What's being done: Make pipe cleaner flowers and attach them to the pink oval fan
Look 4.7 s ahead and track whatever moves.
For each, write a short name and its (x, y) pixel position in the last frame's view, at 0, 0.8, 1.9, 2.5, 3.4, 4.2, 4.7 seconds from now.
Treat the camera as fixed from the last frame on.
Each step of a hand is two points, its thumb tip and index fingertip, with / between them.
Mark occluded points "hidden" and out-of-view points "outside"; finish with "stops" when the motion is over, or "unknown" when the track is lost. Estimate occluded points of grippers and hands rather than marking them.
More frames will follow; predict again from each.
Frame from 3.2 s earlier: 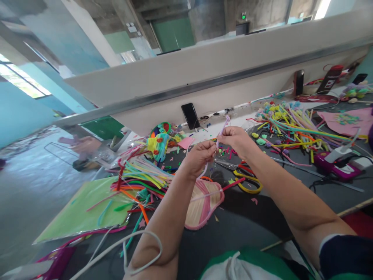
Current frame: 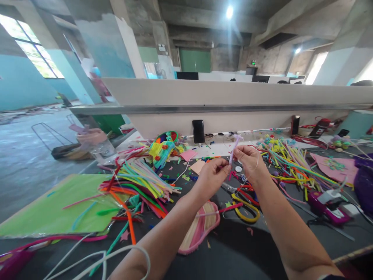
left hand: (232, 167)/(229, 172) (235, 171)/(234, 179) (229, 168)/(229, 165) (229, 164)/(225, 171) (224, 166)/(226, 164) (235, 173)/(230, 178) (230, 165)/(228, 171)
right hand: (233, 151)/(232, 154) (237, 147)/(235, 157) (231, 153)/(233, 158) (225, 159)/(227, 164) (226, 156)/(229, 164) (232, 163)/(232, 167) (226, 159)/(229, 163)

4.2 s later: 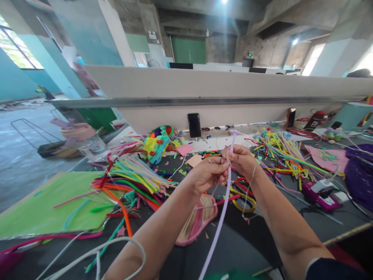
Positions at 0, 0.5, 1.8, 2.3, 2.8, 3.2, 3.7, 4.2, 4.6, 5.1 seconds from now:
lavender pipe cleaner wrapped on wire frame: (231, 149) (227, 145) (228, 145) (229, 145) (222, 145) (219, 141) (235, 145) (235, 147) (234, 143) (235, 144)
left hand: (232, 165)/(227, 170) (227, 157)/(225, 164) (222, 161)/(223, 162) (226, 156)/(224, 163) (223, 153)/(223, 159) (215, 152)/(215, 155) (227, 161)/(229, 163) (232, 166)/(228, 169) (229, 159)/(226, 165) (230, 159)/(229, 166)
right hand: (229, 155)/(229, 159) (222, 151)/(226, 156) (222, 149)/(228, 156) (225, 150)/(230, 156) (227, 147)/(222, 148) (238, 140)/(236, 140) (229, 149)/(235, 157) (232, 154)/(234, 160) (230, 150)/(230, 154) (228, 151)/(231, 156)

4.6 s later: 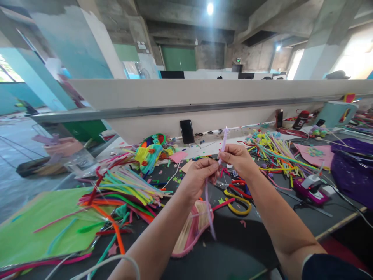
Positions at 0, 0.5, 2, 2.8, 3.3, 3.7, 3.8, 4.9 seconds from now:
lavender pipe cleaner wrapped on wire frame: (223, 148) (224, 149) (225, 153) (218, 150) (213, 148) (212, 149) (213, 149) hidden
left hand: (219, 164)/(217, 170) (220, 164)/(220, 171) (226, 167)/(225, 173) (218, 166)/(217, 172) (217, 165)/(212, 172) (215, 170)/(210, 180) (216, 170)/(211, 180) unknown
right hand: (219, 155)/(220, 159) (218, 156)/(221, 161) (223, 155)/(222, 161) (216, 157)/(218, 161) (214, 154)/(215, 159) (214, 159)/(215, 162) (214, 159)/(216, 163) (197, 177)/(190, 180)

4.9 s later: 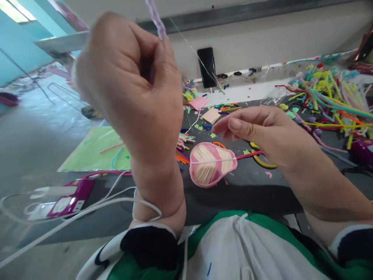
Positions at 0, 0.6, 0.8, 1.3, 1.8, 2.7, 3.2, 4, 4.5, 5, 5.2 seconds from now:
lavender pipe cleaner wrapped on wire frame: hidden (288, 59) (315, 56) (311, 47) (301, 62) (257, 57) (164, 17) outside outside outside outside
pink oval fan: (211, 164) (211, 164) (211, 164) (211, 164) (211, 164) (211, 164) (209, 163) outside (266, 10) (255, 24) (250, 30)
right hand: (234, 108)/(219, 116) (262, 86)/(268, 104) (285, 85)/(285, 95) (283, 74)/(287, 94) (269, 82)/(273, 99) (249, 93)/(242, 99) (234, 157)/(232, 158) (309, 72)/(299, 78) (303, 75)/(297, 81) (296, 78)/(291, 83) (292, 80)/(287, 85)

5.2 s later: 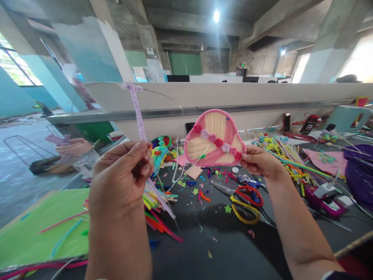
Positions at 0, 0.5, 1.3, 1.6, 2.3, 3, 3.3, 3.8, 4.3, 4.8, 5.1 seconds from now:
lavender pipe cleaner wrapped on wire frame: (141, 128) (144, 128) (152, 129) (153, 130) (217, 149) (229, 158) (230, 159) (236, 163) (225, 157) (222, 154) (226, 152)
pink oval fan: (214, 140) (210, 138) (209, 143) (208, 144) (204, 205) stops
left hand: (149, 145)/(147, 151) (150, 145)/(150, 148) (156, 145)/(157, 150) (157, 145)/(157, 150) (216, 164)/(212, 171) (224, 173)/(218, 181) (226, 178)/(222, 181) (231, 176)/(227, 187) (225, 171)/(219, 179) (219, 173)/(219, 179) (225, 170)/(220, 179)
right hand: (242, 157)/(241, 158) (233, 157)/(229, 153) (235, 159)/(231, 157) (234, 161)/(230, 159) (220, 168)/(221, 163) (220, 168)/(224, 170) (223, 170)/(226, 171) (230, 174)/(230, 176) (222, 166)/(223, 165) (219, 165)/(222, 167) (222, 165)/(225, 167)

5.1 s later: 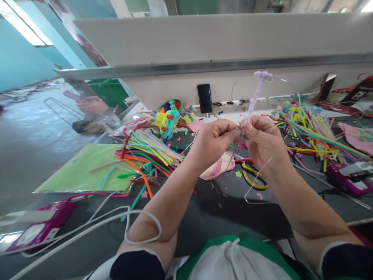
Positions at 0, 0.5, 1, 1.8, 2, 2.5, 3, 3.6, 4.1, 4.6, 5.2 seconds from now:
lavender pipe cleaner wrapped on wire frame: (251, 109) (246, 106) (251, 106) (215, 95) (237, 108) (252, 108) (259, 109) (248, 106) (253, 106) (254, 107) (255, 109)
left hand: (247, 131)/(238, 142) (244, 129)/(239, 135) (248, 131)/(244, 135) (217, 117)/(216, 122) (228, 129)/(227, 134) (238, 134)/(239, 140) (250, 127)/(242, 142) (245, 132)/(244, 136) (245, 128)/(242, 133) stops
right hand: (245, 125)/(247, 128) (242, 123)/(243, 124) (247, 124)/(249, 125) (229, 131)/(221, 128) (238, 127)/(234, 127) (241, 125)/(246, 132) (249, 125)/(253, 126) (245, 120)/(246, 127) (247, 119)/(247, 125) (247, 120)/(247, 127) (243, 121)/(246, 124)

